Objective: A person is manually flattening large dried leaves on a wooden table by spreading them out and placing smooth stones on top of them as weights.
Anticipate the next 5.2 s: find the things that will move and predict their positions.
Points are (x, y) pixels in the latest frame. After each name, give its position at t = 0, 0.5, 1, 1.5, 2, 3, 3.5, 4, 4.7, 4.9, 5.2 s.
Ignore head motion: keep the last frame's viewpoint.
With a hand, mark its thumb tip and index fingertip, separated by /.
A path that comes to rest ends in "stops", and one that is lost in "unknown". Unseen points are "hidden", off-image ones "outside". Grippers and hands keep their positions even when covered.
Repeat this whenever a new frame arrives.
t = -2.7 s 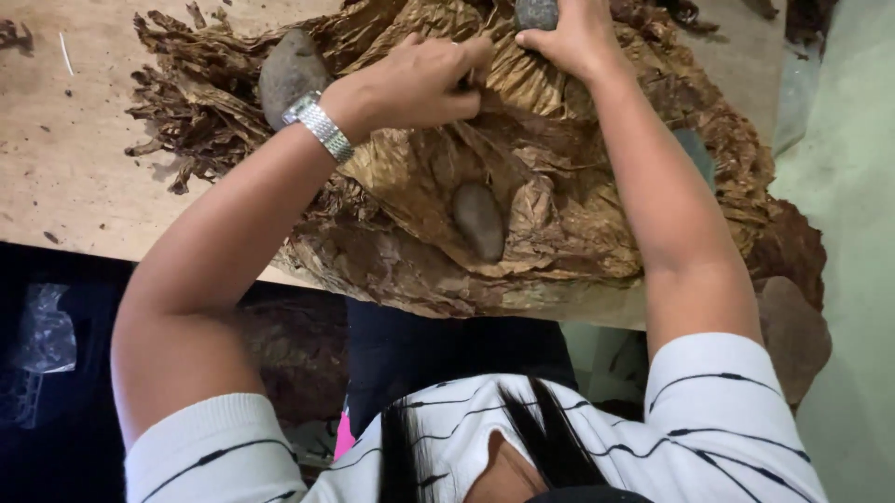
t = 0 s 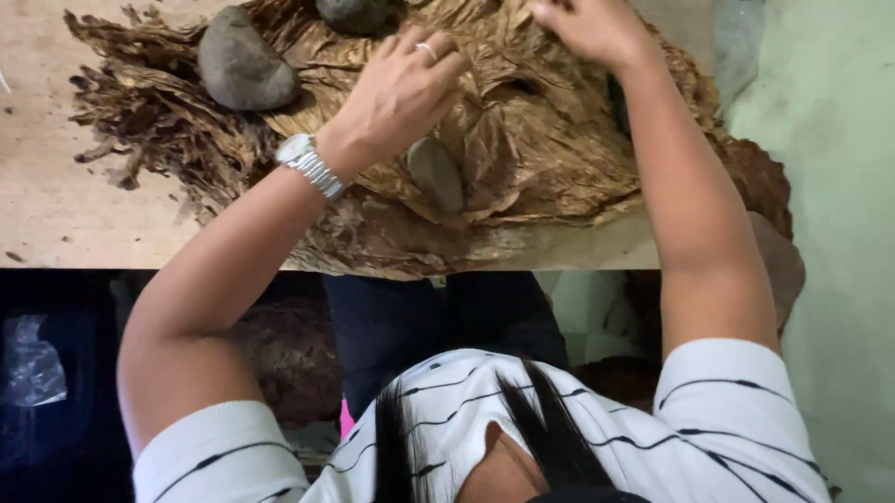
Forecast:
large golden-brown dried leaf: (482, 105) (505, 110) (473, 111) (462, 109) (452, 105) (431, 95) (431, 95) (431, 95) (431, 95) (431, 95) hidden
large golden-brown dried leaf: hidden hidden hidden hidden hidden hidden hidden outside outside (495, 11) (519, 93)
left hand: (462, 91)/(465, 59) (514, 169)/(528, 96) (544, 193)/(552, 109) (565, 209)/(580, 128) (543, 177)/(550, 62) (537, 191)/(548, 81) (545, 189)/(547, 96) (545, 189)/(547, 76) unknown

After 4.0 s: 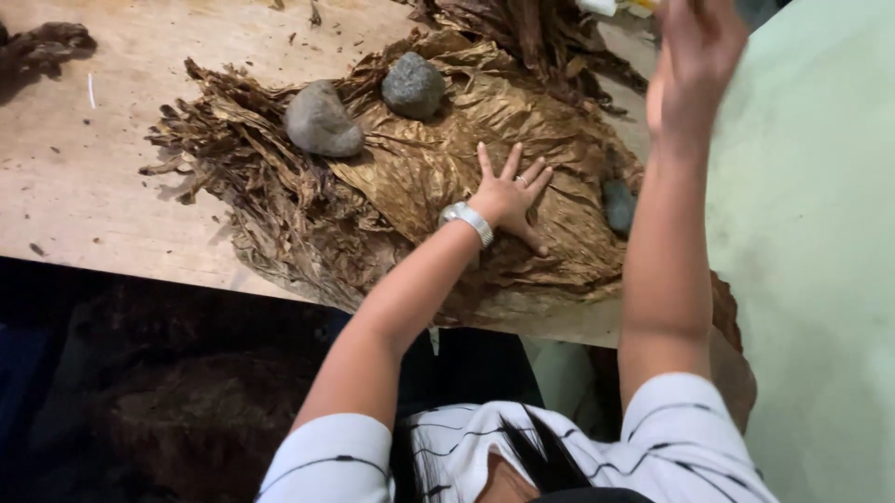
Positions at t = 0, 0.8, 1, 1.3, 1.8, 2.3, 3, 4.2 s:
large gray curved stone: (320, 122) (320, 122) (320, 122) (320, 122) (320, 122) (320, 122) (320, 122) (359, 95)
large golden-brown dried leaf: (692, 11) (563, 96) (538, 112) (536, 176) (520, 188) (533, 190) (519, 175) (522, 178)
right hand: outside/(664, 1) (519, 258)/(510, 239) (601, 224)/(592, 202) (631, 210)/(634, 191) (621, 216)/(625, 197) (397, 158)/(379, 135) (380, 147)/(368, 123) (334, 92)/(339, 54)

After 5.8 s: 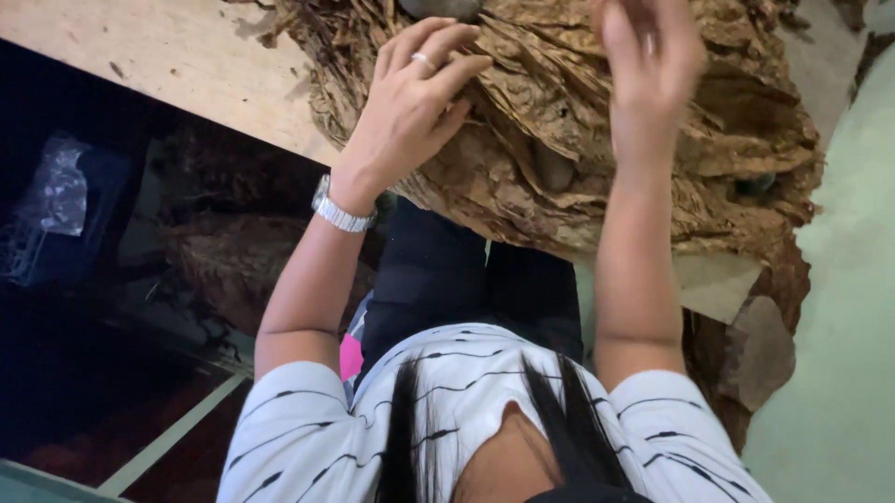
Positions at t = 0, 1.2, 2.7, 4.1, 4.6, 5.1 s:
oblong gray-brown stone: (554, 166) (639, 199) (564, 133) stops
large golden-brown dried leaf: (587, 91) (609, 109) (624, 55) hidden hidden (628, 84)
left hand: (458, 93)/(479, 57) (465, 136)/(512, 137) (545, 171)/(569, 74) unknown
right hand: (619, 43)/(608, 26) (637, 199)/(661, 144) outside outside outside unknown

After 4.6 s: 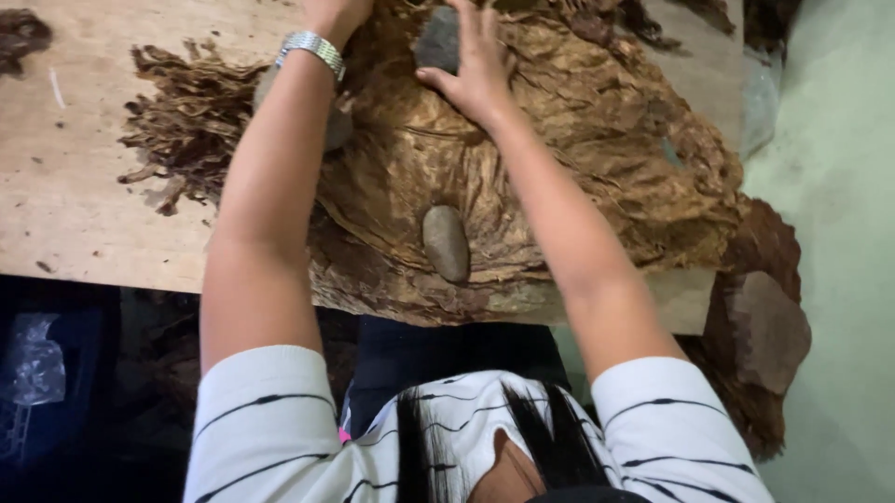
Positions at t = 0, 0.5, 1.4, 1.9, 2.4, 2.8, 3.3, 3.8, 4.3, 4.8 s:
round dark speckled stone: (441, 42) (452, 24) stops
blue-green stone: hidden hidden hidden hidden hidden hidden (656, 141) (796, 183) (643, 158) (624, 155)
large golden-brown dried leaf: hidden (526, 143) (526, 143) (522, 132) (521, 128) (520, 125) (520, 136) (528, 139) (528, 139) (521, 156)

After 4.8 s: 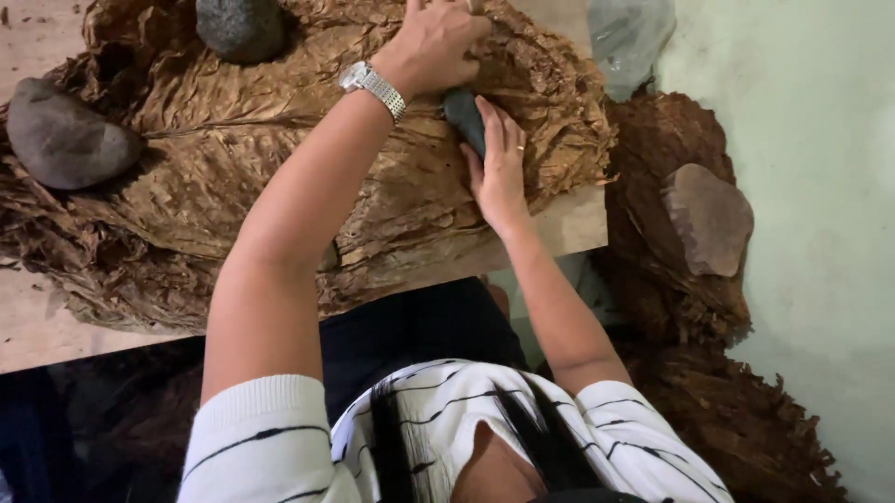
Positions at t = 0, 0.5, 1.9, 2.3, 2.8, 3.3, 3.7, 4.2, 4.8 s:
blue-green stone: (466, 120) (483, 100) (510, 90) stops
large golden-brown dried leaf: (378, 147) (371, 138) (317, 118) (303, 118) (284, 129) stops
left hand: (470, 58)/(468, 47) (489, 31)/(506, 34) (442, 251)/(457, 191) (440, 251)/(456, 194) (441, 252)/(457, 199) (447, 250)/(466, 199) (444, 257)/(455, 204) (249, 210)/(205, 149) (262, 250)/(200, 186)
right hand: (468, 139)/(479, 98) (478, 119)/(506, 81) outside outside (285, 78)/outside (305, 83)/(300, 3) (321, 83)/(325, 22) (317, 92)/(328, 27) (209, 68)/(194, 8)

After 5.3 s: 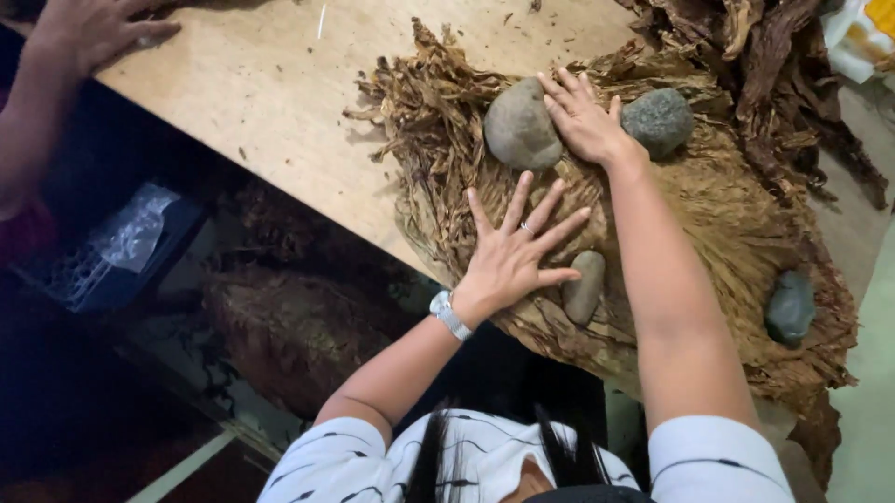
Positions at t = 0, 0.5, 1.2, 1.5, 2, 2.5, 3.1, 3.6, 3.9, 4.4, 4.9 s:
large tan dried leaf: hidden hidden hidden hidden hidden hidden (748, 81) (690, 163) (660, 167) (677, 157) outside
left hand: (582, 278)/(589, 210) (583, 278)/(590, 210) (583, 276)/(593, 213) (583, 268)/(594, 215) (582, 261)/(594, 215) (586, 255)/(599, 209) (584, 255)/(597, 210) (549, 243)/(550, 213) (512, 246)/(516, 214) (498, 172)/(503, 162) (565, 66)/(543, 44)
right hand: (546, 99)/(538, 76) (538, 112)/(547, 67) (621, 282)/(662, 237) (620, 283)/(662, 239) (685, 239)/(709, 201) (699, 67)/(725, 41) (710, 158)/(720, 148) (558, 388)/(549, 328) (718, 201)/(732, 182) (792, 121)/(791, 106) unknown

